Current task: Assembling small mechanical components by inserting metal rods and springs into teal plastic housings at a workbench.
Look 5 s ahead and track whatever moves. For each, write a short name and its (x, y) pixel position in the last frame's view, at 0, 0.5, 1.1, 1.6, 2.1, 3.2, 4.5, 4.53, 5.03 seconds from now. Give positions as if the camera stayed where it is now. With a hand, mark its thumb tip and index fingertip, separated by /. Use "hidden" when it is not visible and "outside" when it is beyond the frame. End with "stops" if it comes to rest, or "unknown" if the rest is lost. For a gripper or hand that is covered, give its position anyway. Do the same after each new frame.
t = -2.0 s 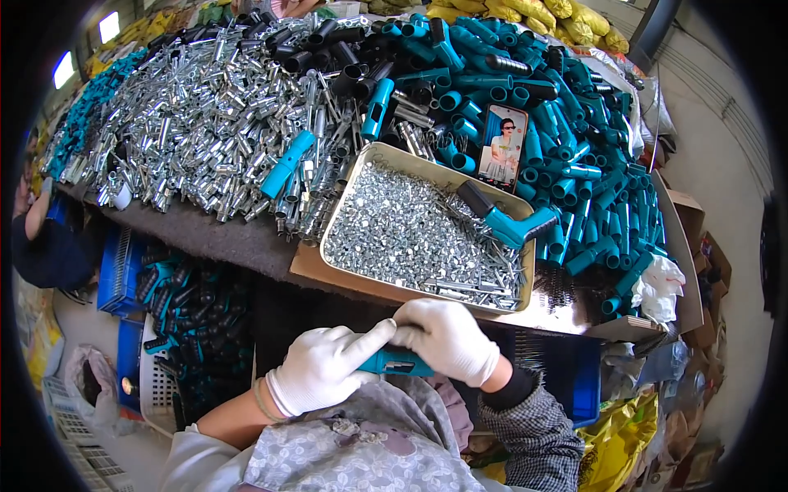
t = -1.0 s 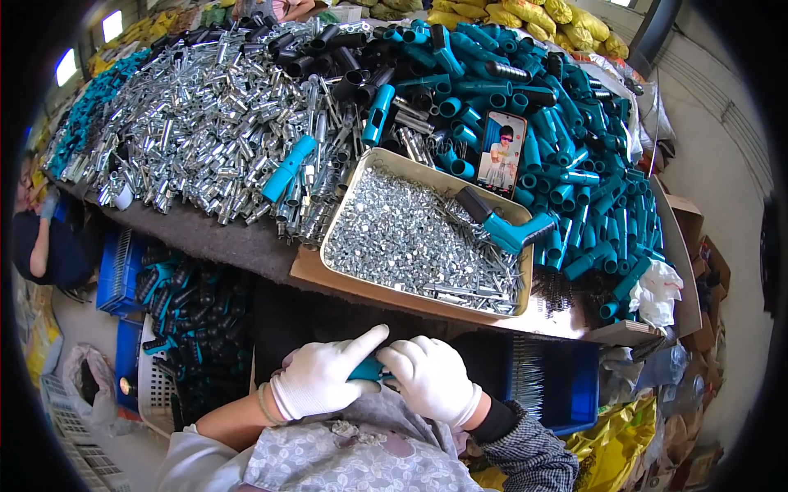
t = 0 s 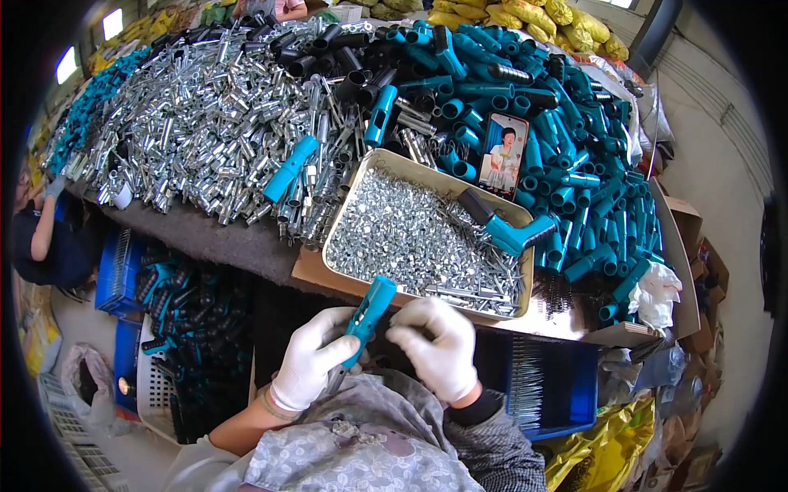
teal housing with metal insert: (368, 320) (381, 325) (367, 327) (373, 320) (352, 388) (334, 380) (324, 393) (324, 393) (333, 378)
black and teal angled handle: (505, 231) (505, 231) (481, 207) (460, 299) (409, 390) (389, 388) (377, 371) (392, 392) (361, 353)
left hand: (357, 346)/(361, 318) (367, 357)/(368, 324) (350, 342)/(367, 324) (357, 345)/(368, 320) (363, 404)/(376, 375) (349, 398)/(358, 376) (342, 387)/(339, 371) (348, 398)/(349, 382) (332, 373)/(326, 359)
right hand: (394, 328)/(401, 321) (379, 344)/(387, 338) (474, 228)/(488, 208) (456, 313)/(466, 277) (411, 411)/(416, 372) (400, 399)/(390, 384) (434, 383)/(410, 364) (432, 387)/(409, 373) (397, 399)/(379, 381)

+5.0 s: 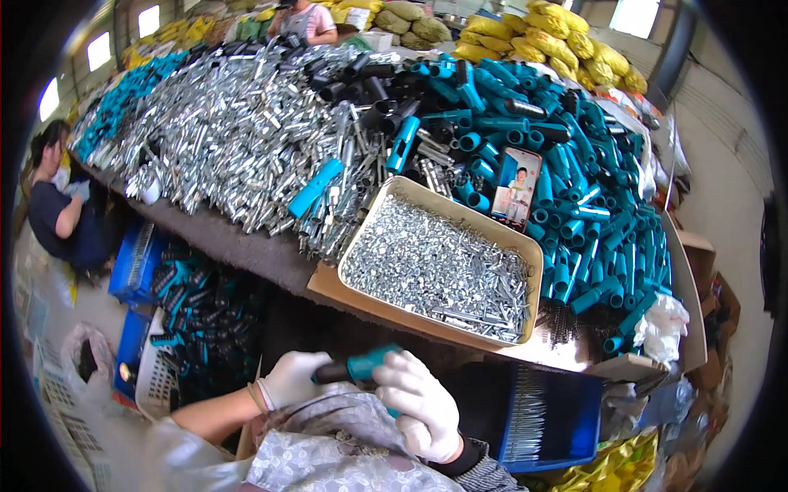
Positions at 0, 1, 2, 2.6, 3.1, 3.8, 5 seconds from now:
teal housing with metal insert: (337, 391) (361, 361) (356, 375) (378, 395) (380, 399) (379, 396) (382, 381)
black and teal angled handle: (367, 367) (398, 427) (434, 404) (452, 407) (457, 411) (463, 413) (457, 401)
left hand: (337, 387)/(332, 373) (336, 322)/(337, 304) (323, 350)/(316, 328) (340, 389)/(346, 378) (343, 407)/(355, 395) (340, 384)/(345, 367) (375, 380)/(380, 348)
right hand: (396, 412)/(380, 394) (371, 371)/(357, 371) (348, 384)/(352, 354) (363, 405)/(365, 390) (365, 408)/(366, 391) (366, 404)/(373, 385) (365, 389)/(378, 373)

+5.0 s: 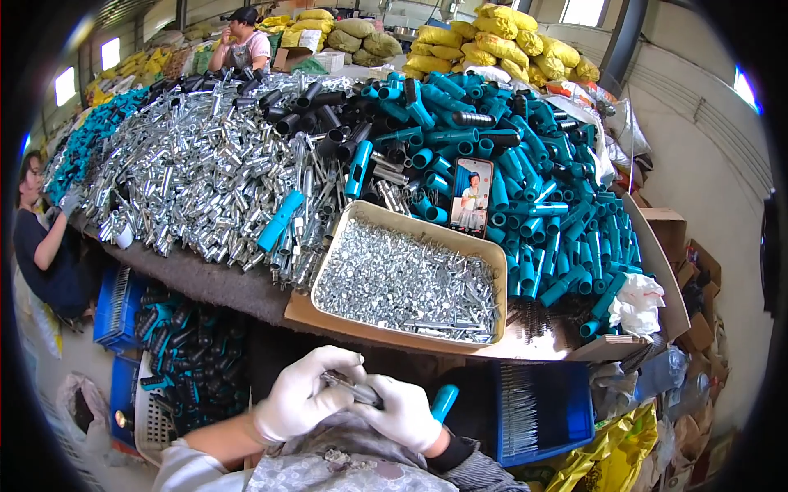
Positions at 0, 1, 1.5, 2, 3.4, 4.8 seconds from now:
teal housing with metal insert: (364, 395) (390, 398) (404, 400) hidden hidden hidden
black and teal angled handle: (441, 403) hidden hidden (368, 409) hidden (130, 407)
left hand: (356, 394)/(356, 363) outside (406, 437)/(415, 370) (362, 430)/(374, 397) (363, 406)/(354, 396) (128, 409)/(116, 399)
right hand: (351, 404)/(361, 387) (337, 441)/(330, 431) (364, 422)/(357, 396) (390, 362)/(386, 364) (350, 387)/(354, 376) (393, 375)/(386, 380)

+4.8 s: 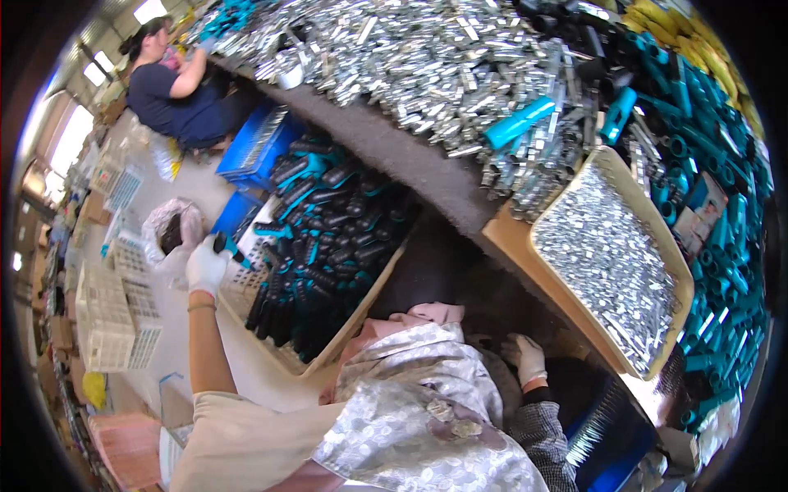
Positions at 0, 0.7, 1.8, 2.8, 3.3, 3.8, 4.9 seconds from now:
metal plunger piece: hidden hidden (657, 181) (544, 324) (492, 333) (506, 331) (581, 313)
left hand: (227, 251)/(217, 238) (321, 275)/(312, 274) (557, 83)/(551, 77) (484, 275)/(498, 220) (517, 212)/(506, 182) (592, 176)/(587, 168) (586, 288)/(594, 263)
right hand: (519, 335)/(509, 334) (608, 330)/(596, 318) (663, 190)/(675, 187) (569, 345)/(531, 319) (513, 315)/(487, 304) (528, 306)/(507, 290) (600, 314)/(584, 301)

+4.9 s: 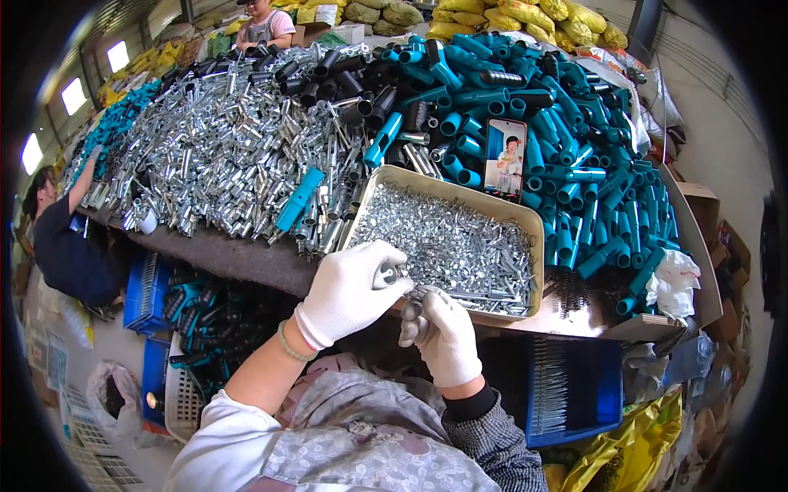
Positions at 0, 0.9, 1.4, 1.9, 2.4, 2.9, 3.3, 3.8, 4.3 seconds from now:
slotted metal tube: hidden (351, 237) (352, 247) (362, 288) (373, 327) (419, 389) (420, 389) (417, 388) (419, 363)
metal plunger piece: (416, 303) hidden hidden (440, 353) (412, 364) hidden hidden hidden hidden
coil spring: hidden hidden hidden (422, 333) (409, 362) hidden hidden hidden (449, 342)
left hand: (404, 282)/(398, 261) (388, 245)/(381, 225) (391, 250)/(387, 234) (350, 245)/(337, 201) (329, 287)/(337, 278) (419, 405)/(430, 382) (417, 401)/(420, 383) (415, 399)/(418, 379) (416, 386)/(413, 354)
right hand: (433, 294)/(415, 292) (477, 279)/(489, 262) (429, 280)/(423, 263) (449, 352)/(433, 334) (421, 367)/(406, 352) (437, 386)/(422, 378) (544, 379)/(543, 376) (543, 372)/(542, 369) (459, 383)/(460, 374)

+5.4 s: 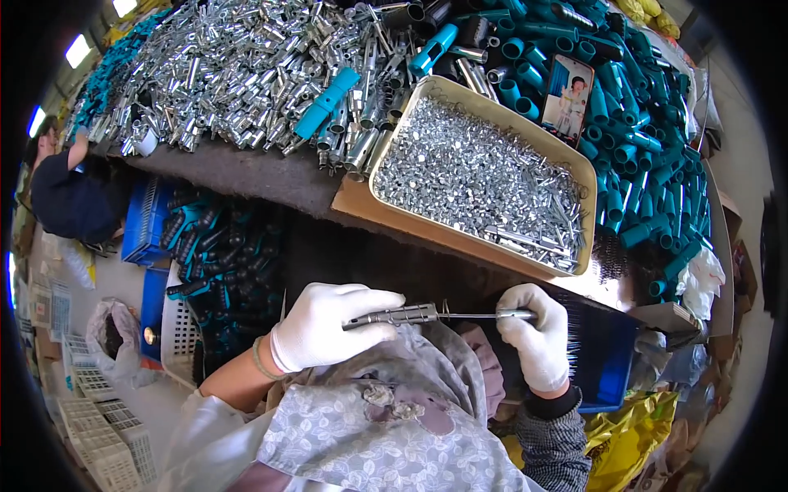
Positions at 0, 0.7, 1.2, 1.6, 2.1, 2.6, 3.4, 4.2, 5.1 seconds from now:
teal slotted housing: (326, 103) (326, 103) (326, 103) (323, 90) (506, 309) (498, 319) (453, 345) (469, 333) (425, 319)
slotted metal tube: (394, 316) (390, 331) (347, 280) (330, 261) (398, 313) (431, 327) (405, 342) (473, 333) hidden
coil spring: (442, 311) (404, 278) (377, 255) (359, 236) (446, 307) hidden hidden hidden hidden
thin metal rod: (483, 315) (443, 327) hidden hidden hidden hidden hidden hidden hidden
left hand: (391, 332)/(394, 298) (382, 347)/(389, 319) (341, 300)/(345, 278) (321, 282)/(320, 260) (396, 329)/(399, 302) (409, 339)/(411, 331) (425, 366)/(431, 323) (456, 362)/(471, 317) (433, 337)/(437, 303)
right hand: (501, 322)/(501, 312) (422, 343)/(433, 320) (376, 120)/(373, 113) (359, 90)/(350, 81) (493, 333)/(492, 304) (499, 335)/(483, 327) (458, 360)/(458, 337) (529, 247)/(524, 243) (456, 325)/(464, 320)

